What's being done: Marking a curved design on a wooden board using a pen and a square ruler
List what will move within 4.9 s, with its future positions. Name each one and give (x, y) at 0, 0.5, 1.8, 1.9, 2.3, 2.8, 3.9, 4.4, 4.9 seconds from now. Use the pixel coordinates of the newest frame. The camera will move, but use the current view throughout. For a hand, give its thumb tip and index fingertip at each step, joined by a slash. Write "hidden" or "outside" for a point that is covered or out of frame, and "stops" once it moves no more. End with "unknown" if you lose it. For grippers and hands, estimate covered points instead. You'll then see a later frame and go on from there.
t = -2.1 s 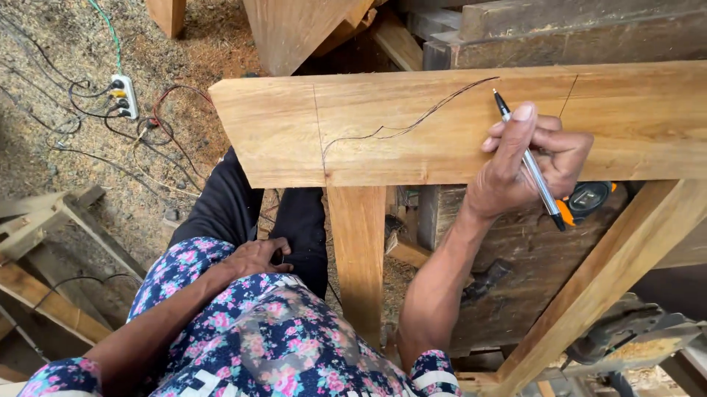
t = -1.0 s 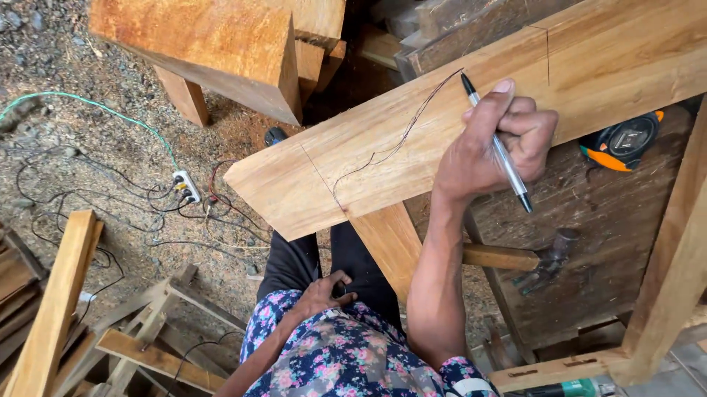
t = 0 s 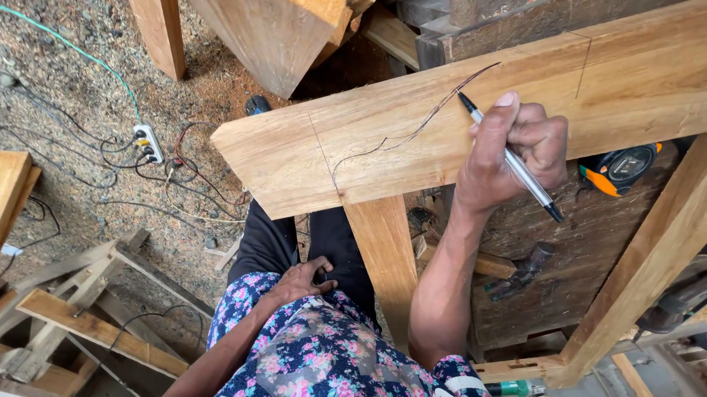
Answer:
silver and black pen: (510, 158) (504, 164) (486, 179) (473, 180) (527, 137) (448, 217) (397, 232) (385, 227) (373, 231)
left hand: (334, 284)/(331, 268) (338, 284)/(333, 269) (341, 284)/(335, 270) (340, 284)/(335, 270) (346, 285)/(340, 272) (293, 286)/(291, 265) (156, 231)/(158, 216) (126, 205)/(126, 195) (116, 206)/(116, 195)
right hand: (510, 93)/(497, 142) (490, 102)/(487, 143) (465, 126)/(469, 159) (458, 134)/(462, 155) (523, 104)/(518, 110) (460, 170)/(450, 194) (431, 188)/(406, 207) (425, 183)/(400, 200) (407, 185)/(383, 207)

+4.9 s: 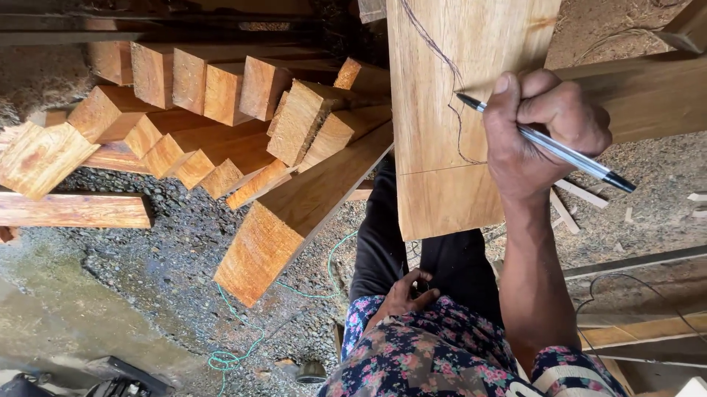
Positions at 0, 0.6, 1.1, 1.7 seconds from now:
silver and black pen: (546, 142) (534, 153) (528, 154) (574, 97)
left hand: (436, 293)/(430, 286) (437, 290)/(431, 283) (438, 289)/(432, 280) (486, 252)/(474, 239)
right hand: (506, 76)/(521, 116) (500, 89)/(514, 128) (490, 94)/(506, 135) (553, 54)/(554, 71)

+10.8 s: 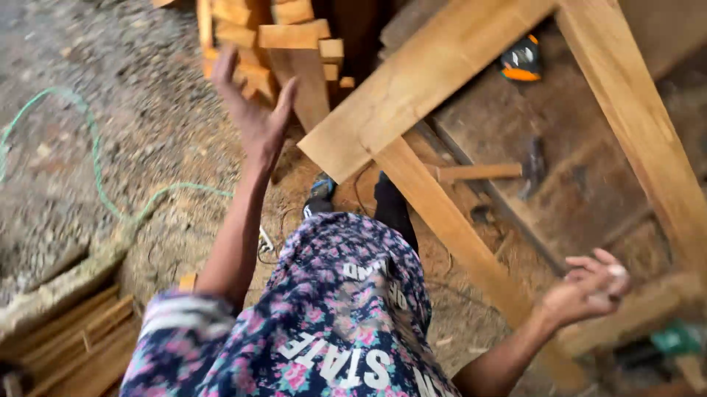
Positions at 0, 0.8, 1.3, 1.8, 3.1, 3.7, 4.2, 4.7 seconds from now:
silver and black pen: hidden outside hidden hidden (241, 83) (302, 5) outside (343, 27)
dark metal square ruler: hidden hidden hidden hidden (267, 203) (275, 136) (305, 123) (305, 116)
long thick wooden post: (298, 61) (298, 61) (298, 61) (298, 61) (284, 104) (322, 82) stops
left hand: (299, 80)/(231, 47) (299, 149)/(287, 150) (288, 162)/(320, 168) (302, 165)/(296, 162) (274, 241)/(273, 223) (280, 170)/(286, 157) (306, 153)/(311, 138) (304, 143)/(313, 130)
right hand: (621, 270)/(600, 254) outside unknown

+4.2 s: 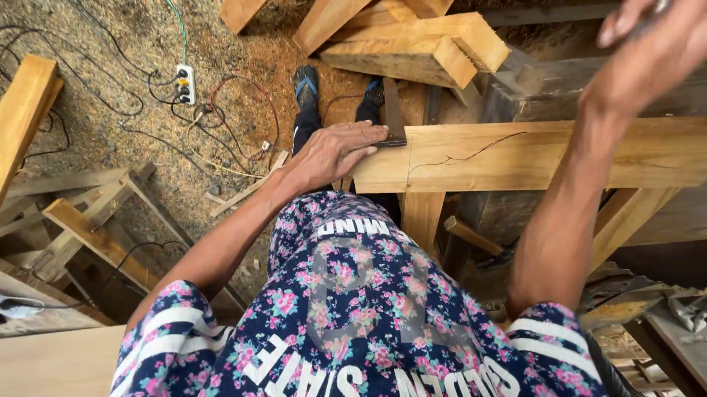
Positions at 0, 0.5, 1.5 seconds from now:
silver and black pen: (654, 11) (541, 93) (458, 93)
left hand: (372, 154)/(386, 137) (382, 147)/(394, 130) (382, 143)/(397, 132)
right hand: outside/(656, 9) (494, 94)/(494, 95) (435, 99)/(428, 105)

